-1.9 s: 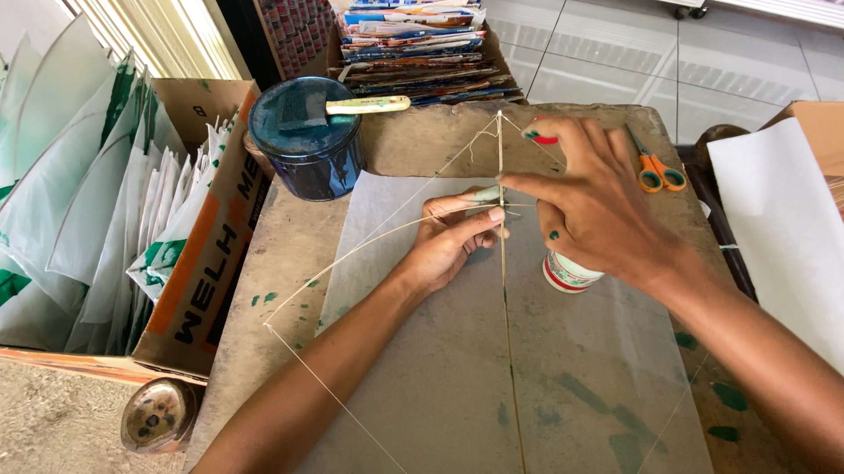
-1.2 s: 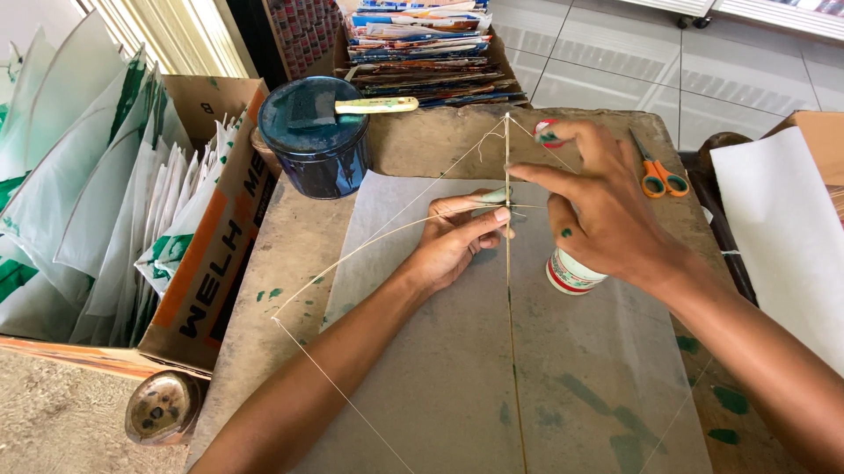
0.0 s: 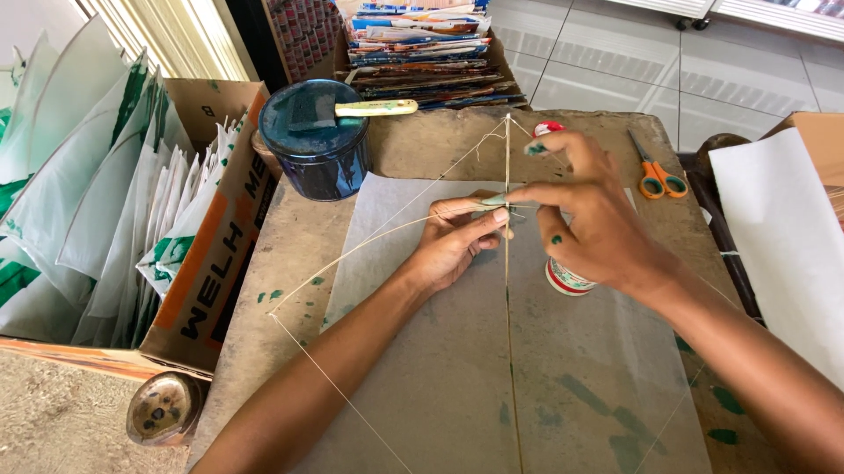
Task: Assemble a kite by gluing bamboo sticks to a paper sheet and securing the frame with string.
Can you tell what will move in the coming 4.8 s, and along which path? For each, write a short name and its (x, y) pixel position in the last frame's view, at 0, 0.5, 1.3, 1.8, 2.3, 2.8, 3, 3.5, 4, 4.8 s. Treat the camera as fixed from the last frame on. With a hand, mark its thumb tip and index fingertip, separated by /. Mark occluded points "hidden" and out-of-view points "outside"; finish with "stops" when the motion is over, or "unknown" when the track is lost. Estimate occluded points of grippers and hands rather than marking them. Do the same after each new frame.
bamboo and string kite frame: (508, 292) (505, 294) (507, 291) (507, 290) (509, 287) (508, 287) (504, 276) stops
white glue jar with red label: (572, 270) (572, 270) (572, 270) (572, 270) (572, 270) (588, 260) (589, 260) (591, 263) (586, 258) (583, 257)
left hand: (505, 216)/(507, 213) (504, 216)/(509, 209) (504, 216)/(508, 211) (504, 213)/(503, 211) (505, 212)/(505, 212) (506, 210)/(504, 213) (501, 203)/(500, 200) (499, 194)/(496, 196) stops
right hand: (554, 208)/(505, 193) (553, 203)/(506, 167) (567, 215)/(524, 199) (587, 293)/(590, 242) (572, 282)/(578, 252) (569, 284)/(580, 252) (565, 283)/(579, 246) (560, 282)/(577, 261) (556, 276)/(575, 265) (554, 272)/(579, 269)

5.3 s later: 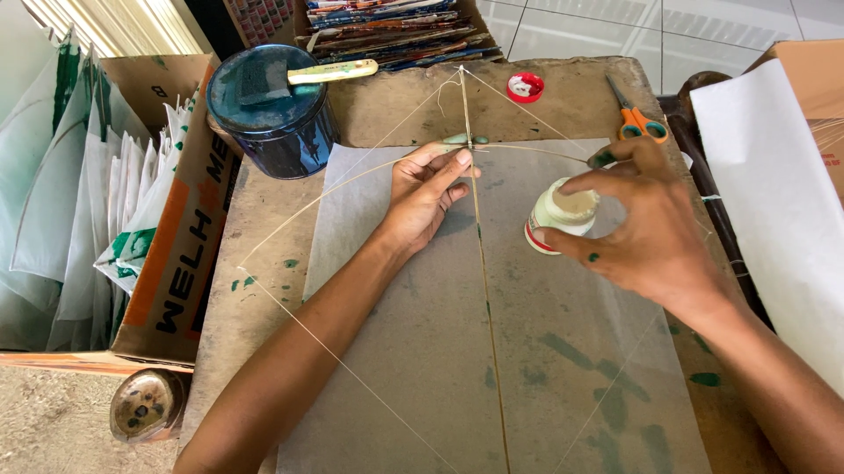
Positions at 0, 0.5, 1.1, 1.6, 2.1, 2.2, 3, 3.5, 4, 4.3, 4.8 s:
bamboo and string kite frame: (480, 234) (479, 228) (488, 228) (487, 230) (490, 230) (490, 229) (492, 228) (488, 228) (490, 229) (492, 229) (497, 231)
right hand: (547, 239)/(564, 192) (522, 167)/(509, 144) (510, 145)/(482, 130) (503, 145)/(473, 132) (506, 149)/(477, 143) (509, 152)/(479, 141) (528, 170)/(479, 167) (529, 173)/(481, 183) (524, 140)/(465, 115) (518, 139)/(461, 121) (533, 166)/(479, 151)

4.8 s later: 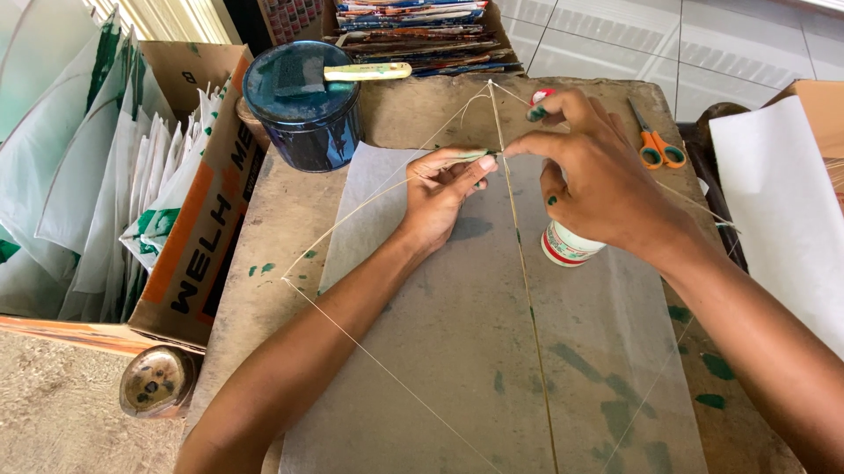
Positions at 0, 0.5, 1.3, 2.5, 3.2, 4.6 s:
bamboo and string kite frame: (518, 238) (513, 237) (512, 236) (502, 236) (504, 236) (488, 217)
left hand: (490, 164)/(484, 154) (488, 161)/(484, 154) (487, 161)/(483, 153) (486, 159)/(483, 153) (486, 159)/(483, 153) (470, 143)/(470, 140)
right hand: (561, 178)/(509, 159) (569, 194)/(509, 172) (566, 181)/(509, 157) (550, 237)/(499, 217) (561, 235)/(503, 207) (559, 256)/(587, 259)

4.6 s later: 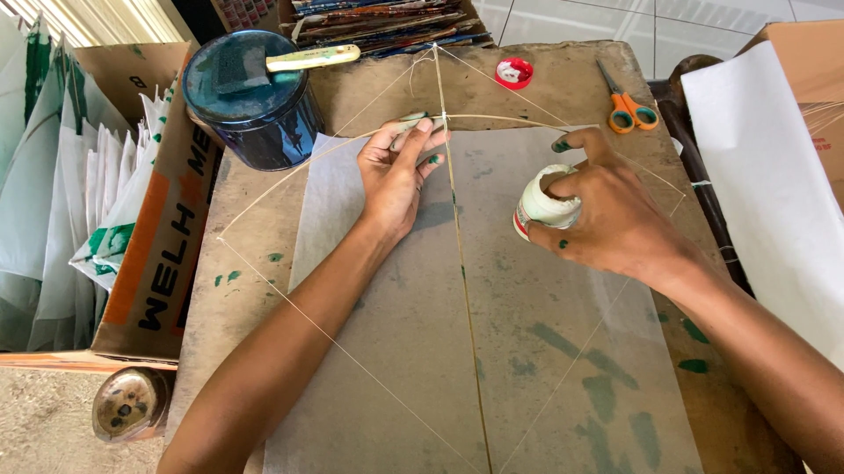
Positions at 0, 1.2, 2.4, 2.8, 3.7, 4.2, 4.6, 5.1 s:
white glue jar with red label: (547, 203) (473, 234) stops
right hand: (527, 235)/(556, 235) (502, 157)/(462, 148) (501, 158)/(439, 140) (511, 209)/(459, 220) (519, 204)/(445, 198) (522, 202)/(450, 202) (524, 192)/(446, 172) (512, 214)/(452, 228)

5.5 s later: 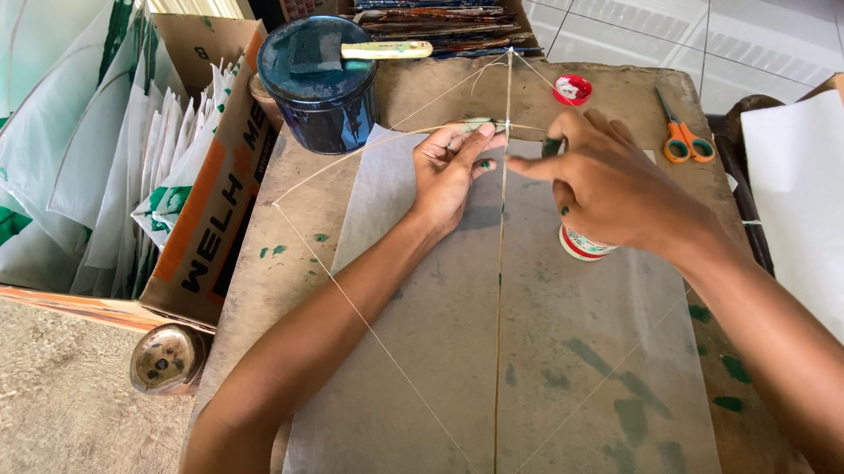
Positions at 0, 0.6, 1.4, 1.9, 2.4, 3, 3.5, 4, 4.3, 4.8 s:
bamboo and string kite frame: (504, 208) (506, 208) (501, 206) (502, 205) (506, 206) (506, 200) (508, 201) (543, 185) (557, 154) (544, 154)
left hand: (491, 129)/(490, 130) (492, 129)/(492, 129) (490, 129)/(489, 129) (487, 128)/(487, 128) (489, 129)/(488, 131) (486, 125)/(486, 124) (487, 125)/(487, 125) (497, 137)/(501, 117) (538, 199)/(545, 147) (544, 219)/(544, 144)
right hand: (575, 188)/(509, 169) (579, 179)/(501, 148) (573, 220)/(505, 186) (578, 289)/(501, 258) (568, 236)/(508, 189) (578, 247)/(583, 196) (533, 300)/(554, 252) (544, 278)/(574, 224) (557, 244)/(588, 209) (563, 253)/(588, 228)

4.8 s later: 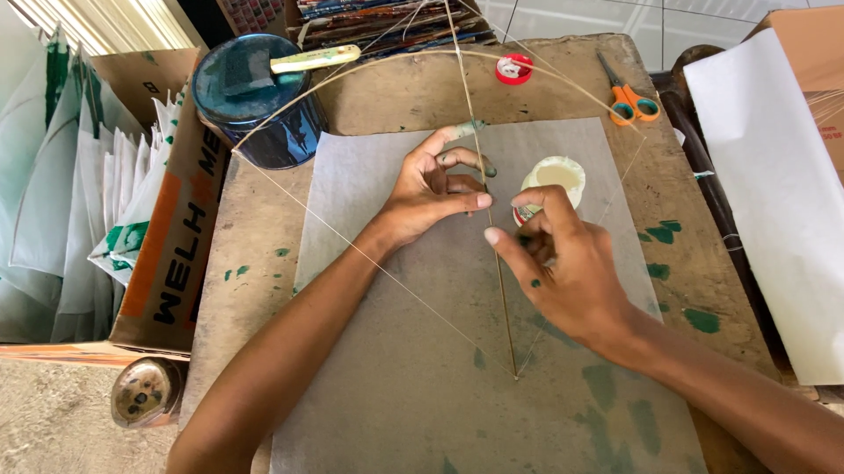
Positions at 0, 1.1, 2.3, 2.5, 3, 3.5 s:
bamboo and string kite frame: (477, 138) (477, 129) (477, 123) stops
right hand: (499, 234)/(520, 205) (532, 224)/(535, 196) (522, 220)/(537, 215) (521, 220)/(535, 216) (525, 223)/(538, 181) (540, 144)/(492, 143)

